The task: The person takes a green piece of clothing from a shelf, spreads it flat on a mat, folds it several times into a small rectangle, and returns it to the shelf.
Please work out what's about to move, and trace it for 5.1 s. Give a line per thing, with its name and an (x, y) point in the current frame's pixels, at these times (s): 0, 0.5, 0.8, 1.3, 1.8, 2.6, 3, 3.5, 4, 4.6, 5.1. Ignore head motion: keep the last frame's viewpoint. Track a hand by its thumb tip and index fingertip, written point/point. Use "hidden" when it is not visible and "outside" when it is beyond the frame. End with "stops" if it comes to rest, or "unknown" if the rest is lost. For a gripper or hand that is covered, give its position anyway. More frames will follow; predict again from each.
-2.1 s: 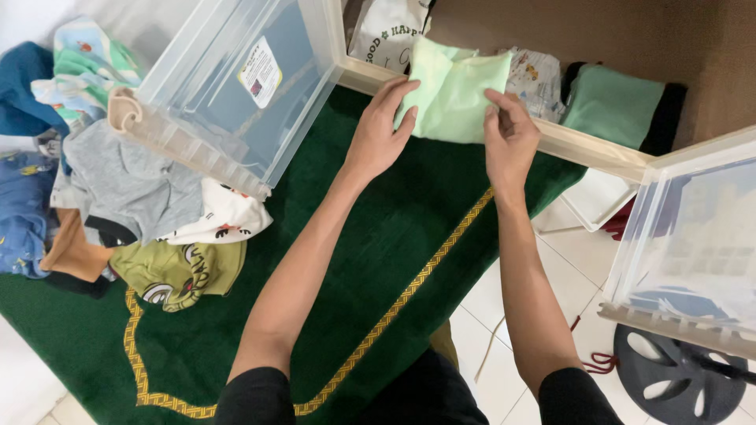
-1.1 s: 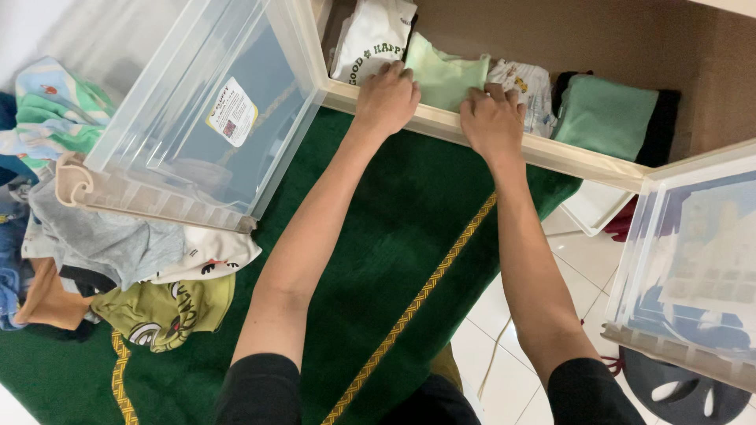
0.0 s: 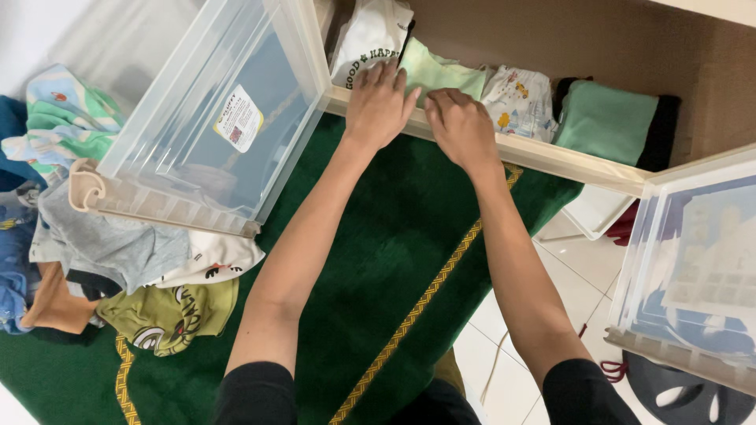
folded mint green garment: (442, 72) (438, 76) (409, 79) stops
olive green koala shirt: (170, 315) (170, 315) (170, 315) (170, 315) (170, 315) (170, 315) (148, 340) (165, 329) (200, 343) (250, 325) (267, 308)
left hand: (418, 88)/(398, 72) (423, 102)/(399, 113) (405, 128)/(409, 117) (337, 267)/(344, 259) (240, 370)/(245, 359) (138, 411)/(115, 406) outside/(114, 422) (143, 352)/(136, 332) (140, 348)/(145, 332) (212, 393)/(196, 374) (241, 385)/(219, 366)
right hand: (430, 101)/(431, 97) (451, 111)/(458, 117) (464, 113)/(462, 112) (369, 229)/(360, 229) (283, 320)/(276, 320) (151, 421)/(107, 402) (169, 402)/(146, 395) (165, 406)/(156, 392) (203, 409)/(200, 399) (267, 368)/(268, 363) (284, 332)/(286, 326)

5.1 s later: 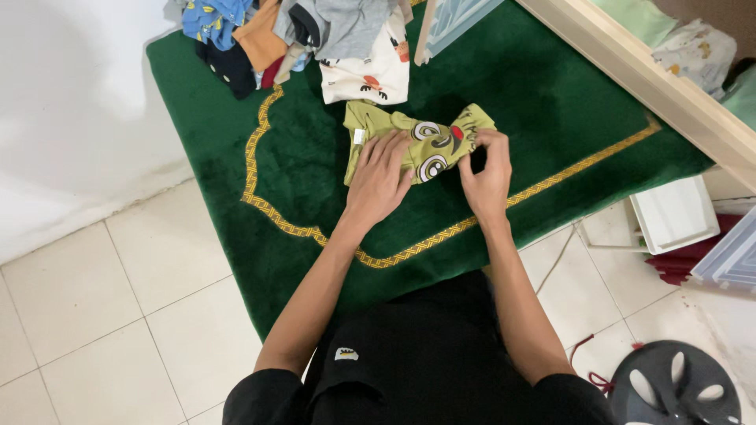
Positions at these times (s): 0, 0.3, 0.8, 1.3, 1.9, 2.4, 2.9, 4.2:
olive green koala shirt: (416, 142) (414, 143) (414, 147) (419, 140) (471, 132) (451, 137) stops
left hand: (411, 170)/(409, 140) (413, 181)/(409, 159) (393, 189)/(390, 173) (389, 168)/(386, 162) (421, 129)/(417, 125) (409, 160)/(419, 138) (386, 163)/(381, 155) (391, 168)/(391, 158)
right hand: (464, 149)/(477, 141) (448, 162)/(464, 133) (468, 157)/(473, 142) (508, 151)/(512, 143) (577, 151)/(586, 144) (520, 168)/(531, 144) (436, 169)/(437, 147) (417, 157)/(420, 146)

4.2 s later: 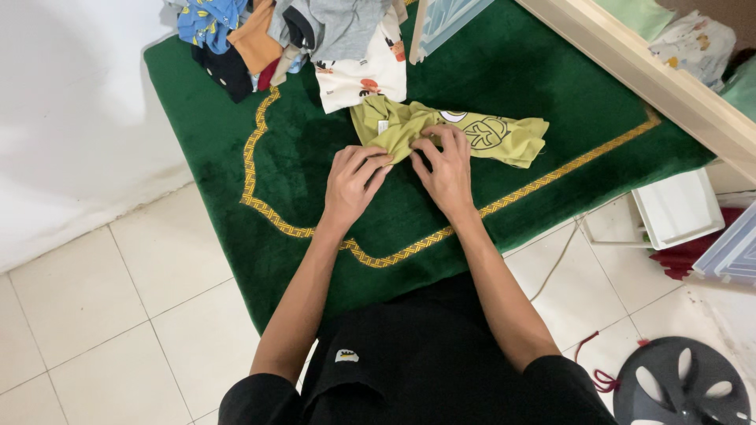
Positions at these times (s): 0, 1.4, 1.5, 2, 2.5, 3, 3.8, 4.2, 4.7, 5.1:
olive green koala shirt: (446, 130) (446, 128) (445, 127) (449, 135) (437, 142) (438, 148) (448, 152) (448, 178) (442, 190) (439, 194)
left hand: (388, 168)/(387, 158) (380, 145)/(377, 125) (389, 150)/(374, 134) (397, 148)/(385, 129) (374, 165)/(368, 157) (368, 171)/(371, 156) (414, 179)/(413, 169) (421, 221)/(408, 215) (416, 148)/(419, 137) (415, 153)/(413, 145)
right hand: (414, 156)/(417, 145) (432, 138)/(435, 130) (437, 133)/(439, 125) (429, 143)/(432, 136) (428, 168)/(436, 135) (495, 175)/(496, 144) (525, 186)/(523, 170) (534, 216)/(527, 209) (504, 152)/(506, 133) (508, 163)/(513, 156)

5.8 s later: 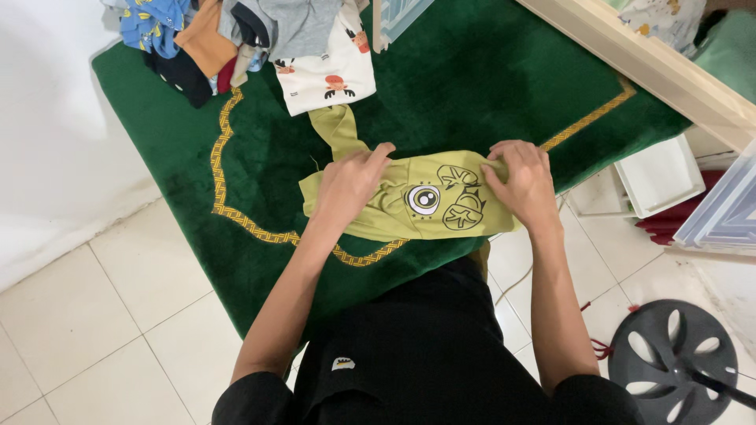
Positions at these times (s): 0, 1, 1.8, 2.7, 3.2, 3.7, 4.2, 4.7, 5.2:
olive green koala shirt: (413, 194) (431, 176) (426, 156) stops
left hand: (384, 168)/(382, 156) (382, 134)/(390, 125) (384, 115)/(383, 89) (430, 167)/(431, 128) (431, 165)/(431, 128) (428, 161)/(430, 128) (420, 169)/(418, 133) (414, 169)/(408, 139) (412, 177)/(411, 142)
right hand: (486, 166)/(494, 157) (541, 120)/(560, 117) (496, 120)/(516, 78) (440, 144)/(451, 110) (492, 137)/(522, 108) (439, 156)/(452, 123) (479, 154)/(504, 120) (445, 155)/(456, 124) (442, 164)/(456, 129)

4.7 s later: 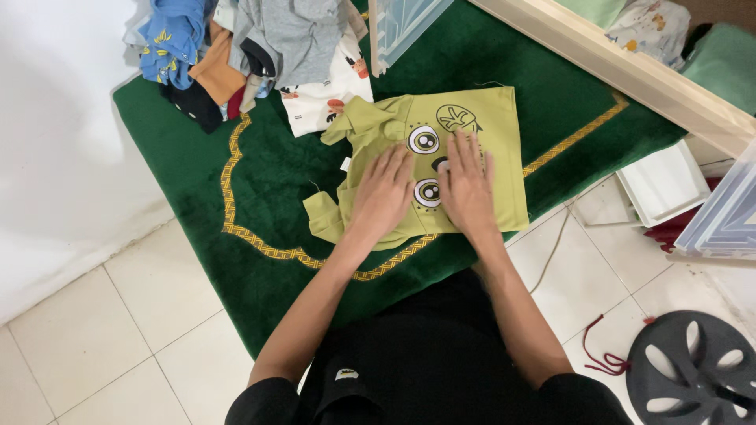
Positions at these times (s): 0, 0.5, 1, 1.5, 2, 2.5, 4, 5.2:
olive green koala shirt: (425, 166) (425, 166) (413, 169) (417, 169) (414, 170) stops
left hand: (413, 182)/(407, 154) (412, 191)/(410, 157) (354, 156)/(353, 139) (366, 135)/(361, 102) (381, 140)/(381, 133) (367, 159)/(365, 156) (342, 163)/(346, 149) (327, 155)/(319, 143)
right hand: (443, 168)/(452, 139) (440, 177)/(452, 143) (463, 176)/(486, 144) (462, 178)/(479, 147) (434, 175)/(438, 149) (409, 170)/(410, 145) (411, 145)/(411, 113) (345, 200)/(340, 181)

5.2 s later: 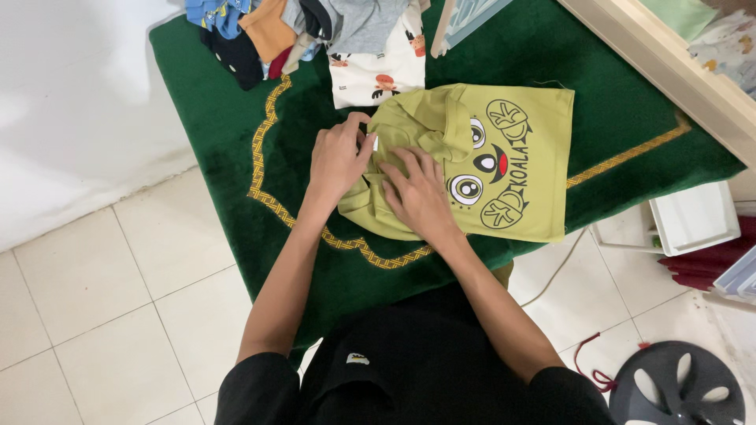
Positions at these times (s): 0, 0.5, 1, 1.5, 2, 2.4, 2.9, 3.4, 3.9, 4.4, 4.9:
olive green koala shirt: (458, 165) (457, 163) (460, 164) (470, 162) (472, 162) (470, 166) (468, 173) (464, 180) (452, 179) stops
left hand: (373, 136)/(367, 123) (366, 142)/(372, 129) (455, 160)/(464, 134) (471, 149)/(467, 118) (472, 152)/(466, 123) (456, 133)/(455, 115) (436, 126)/(438, 106) (431, 172)/(425, 161) (384, 124)/(384, 119) (401, 144)/(402, 131) (390, 144)/(395, 134)
right hand: (385, 186)/(383, 165) (386, 189)/(376, 166) (476, 162)/(477, 147) (481, 131)/(502, 98) (534, 130)/(566, 97) (546, 112)/(553, 86) (555, 117)/(552, 109) (546, 165)/(538, 148) (503, 167)/(501, 153) (452, 165)/(452, 135) (456, 156)/(455, 142)

